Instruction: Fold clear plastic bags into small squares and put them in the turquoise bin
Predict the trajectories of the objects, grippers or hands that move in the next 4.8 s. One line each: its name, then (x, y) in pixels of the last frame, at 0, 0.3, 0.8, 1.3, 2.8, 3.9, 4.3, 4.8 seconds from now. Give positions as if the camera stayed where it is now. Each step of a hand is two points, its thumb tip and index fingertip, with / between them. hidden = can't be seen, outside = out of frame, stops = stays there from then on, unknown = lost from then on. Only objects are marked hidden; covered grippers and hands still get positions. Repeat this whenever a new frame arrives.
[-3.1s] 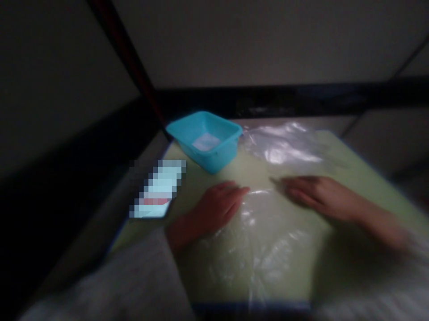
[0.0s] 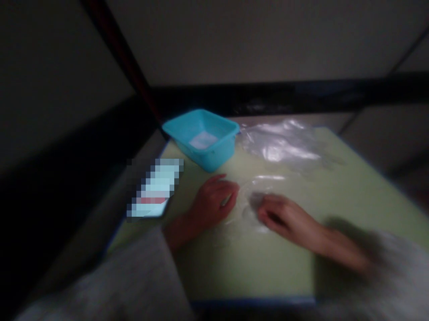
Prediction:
clear plastic bag: (253, 210) (255, 208) (255, 209) (255, 208) (259, 209) (242, 216) (246, 218) (250, 208)
left hand: (235, 193)/(241, 194) (242, 205)/(250, 202) (254, 227)/(259, 217) (243, 214)/(246, 217) (242, 212)/(248, 215) (229, 194)/(235, 182) (228, 190)/(233, 175) (226, 189)/(232, 181)
right hand: (261, 217)/(267, 226) (265, 206)/(268, 214) (266, 213)/(268, 218) (263, 215)/(260, 213) (276, 221)/(277, 227) (274, 255)/(252, 238) (256, 233)/(238, 197) (269, 195)/(262, 178)

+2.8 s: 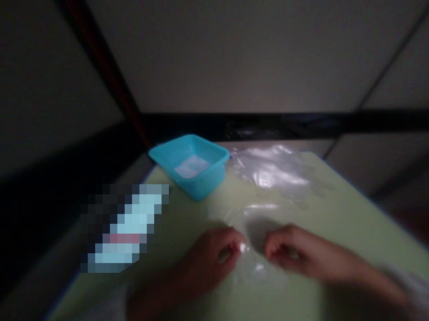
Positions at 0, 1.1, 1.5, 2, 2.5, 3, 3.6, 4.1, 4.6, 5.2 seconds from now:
clear plastic bag: (253, 246) (234, 257) (239, 260) (244, 245) (252, 247) (255, 247) (254, 251) (250, 255) (253, 258) (255, 262)
left hand: (235, 251)/(242, 255) (220, 227)/(227, 211) (219, 222)/(225, 204) (217, 221)/(224, 212) (226, 247)/(243, 234) outside/(275, 315) outside outside outside (233, 245)/(245, 216)
right hand: (274, 262)/(276, 271) (275, 319)/(246, 292) (251, 282)/(230, 232) (265, 227)/(256, 207) (267, 220)/(258, 218) (276, 200)/(266, 195) (265, 236)/(249, 210) (267, 228)/(252, 202) (263, 238)/(248, 209) (262, 232)/(247, 205)

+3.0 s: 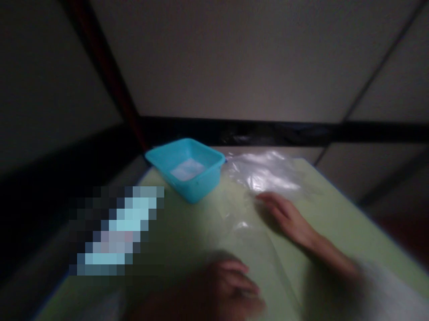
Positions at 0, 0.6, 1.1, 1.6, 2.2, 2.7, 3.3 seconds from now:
clear plastic bag: (247, 250) (246, 253) (242, 257) (244, 260) (246, 264) (247, 265) (248, 272)
left hand: outside/(264, 315) outside outside outside (226, 247)/(238, 219) (218, 236)/(227, 212) (217, 218)/(240, 232)
right hand: (268, 203)/(259, 199) (257, 238)/(242, 214) (259, 231)/(245, 205) (255, 241)/(241, 212) (254, 235)/(240, 208) (252, 231)/(238, 207) (271, 237)/(243, 205)

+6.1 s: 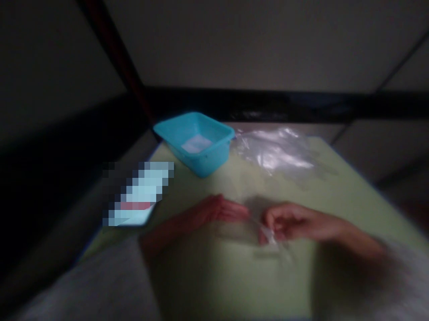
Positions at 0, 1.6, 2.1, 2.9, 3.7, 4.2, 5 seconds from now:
clear plastic bag: (253, 221) (254, 243) (255, 253) (253, 251) (264, 248) (262, 247) (258, 247)
left hand: (226, 195)/(247, 213) (225, 255)/(245, 251) (229, 228)/(246, 235) (230, 215)/(246, 217) (233, 221)/(254, 224) (224, 202)/(250, 215) unknown
right hand: (275, 242)/(274, 239) outside/(303, 301) (295, 245)/(270, 236) (265, 209)/(260, 216) (315, 278)/(313, 270) (318, 280)/(311, 268) (268, 245)/(272, 244)

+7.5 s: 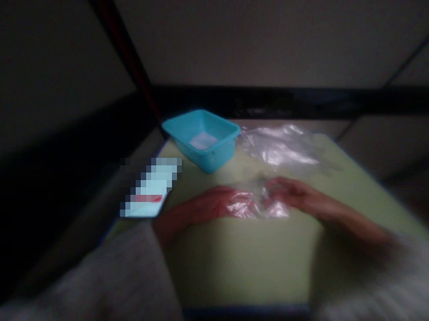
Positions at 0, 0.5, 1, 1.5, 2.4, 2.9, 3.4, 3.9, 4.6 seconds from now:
clear plastic bag: (255, 198) (255, 196) (253, 195) (252, 195) (253, 193) (252, 193) (251, 191) (250, 190) (252, 194)
left hand: (240, 196)/(250, 198) (235, 206)/(246, 202) (232, 192)/(228, 162) (233, 189)/(237, 176) (227, 189)/(234, 177) (228, 189)/(233, 176) (230, 194)/(229, 176) (229, 193)/(230, 178) (249, 217)/(252, 191)
right hand: (274, 198)/(266, 189) (276, 189)/(278, 173) (275, 189)/(273, 173) (277, 188)/(267, 180) (275, 189)/(266, 174) (273, 187)/(268, 177) (273, 189)/(268, 174) (271, 190)/(266, 172) (260, 221)/(252, 186)

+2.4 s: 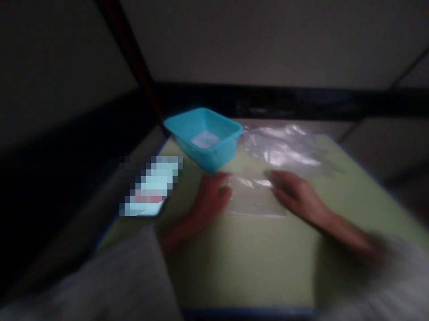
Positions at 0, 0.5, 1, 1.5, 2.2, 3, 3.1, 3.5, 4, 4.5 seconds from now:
left hand: (229, 189)/(236, 177) (229, 189)/(234, 176) (231, 194)/(230, 176) (230, 192)/(231, 177) (251, 217)/(254, 191) (251, 233)/(263, 206) (250, 234)/(263, 208) (250, 234)/(261, 207) (242, 204)/(245, 188) (236, 198)/(241, 187)
right hand: (276, 190)/(268, 175) (275, 188)/(270, 177) (275, 190)/(270, 174) (273, 191)/(268, 173) (261, 222)/(254, 186) (261, 231)/(256, 189) (262, 229)/(258, 188) (273, 205)/(269, 176) (277, 218)/(266, 215) (272, 235)/(262, 228)

